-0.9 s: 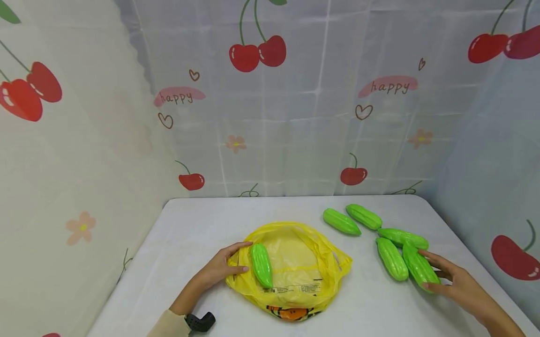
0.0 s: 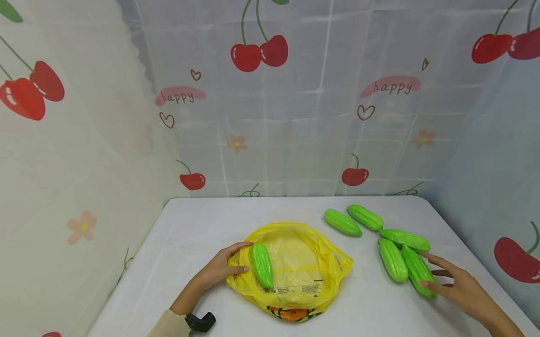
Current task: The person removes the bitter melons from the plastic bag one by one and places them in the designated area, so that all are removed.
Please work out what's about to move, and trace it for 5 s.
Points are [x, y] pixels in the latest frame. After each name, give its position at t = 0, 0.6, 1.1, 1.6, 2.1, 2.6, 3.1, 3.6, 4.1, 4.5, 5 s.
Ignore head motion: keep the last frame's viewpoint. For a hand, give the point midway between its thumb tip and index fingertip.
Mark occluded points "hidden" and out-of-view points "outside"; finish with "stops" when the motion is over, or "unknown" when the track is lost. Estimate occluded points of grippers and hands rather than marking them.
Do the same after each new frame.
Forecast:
right hand: [423, 267] [410, 254] [373, 245] [334, 245] [302, 253] [276, 261] [266, 260] [262, 265] [262, 266] [262, 264] [267, 262]

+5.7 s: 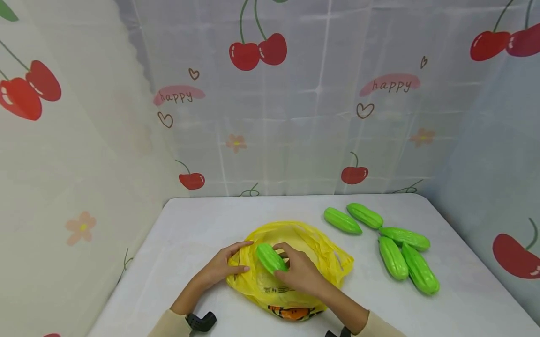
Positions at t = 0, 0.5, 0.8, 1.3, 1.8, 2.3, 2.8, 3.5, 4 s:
green bitter melon: [273, 261] [286, 256] [296, 251] [313, 240] [329, 232] [339, 228] [342, 233] [343, 238] [342, 238]
right hand: [274, 260] [289, 256] [299, 251] [318, 241] [335, 233] [345, 232] [348, 236] [347, 240] [348, 240]

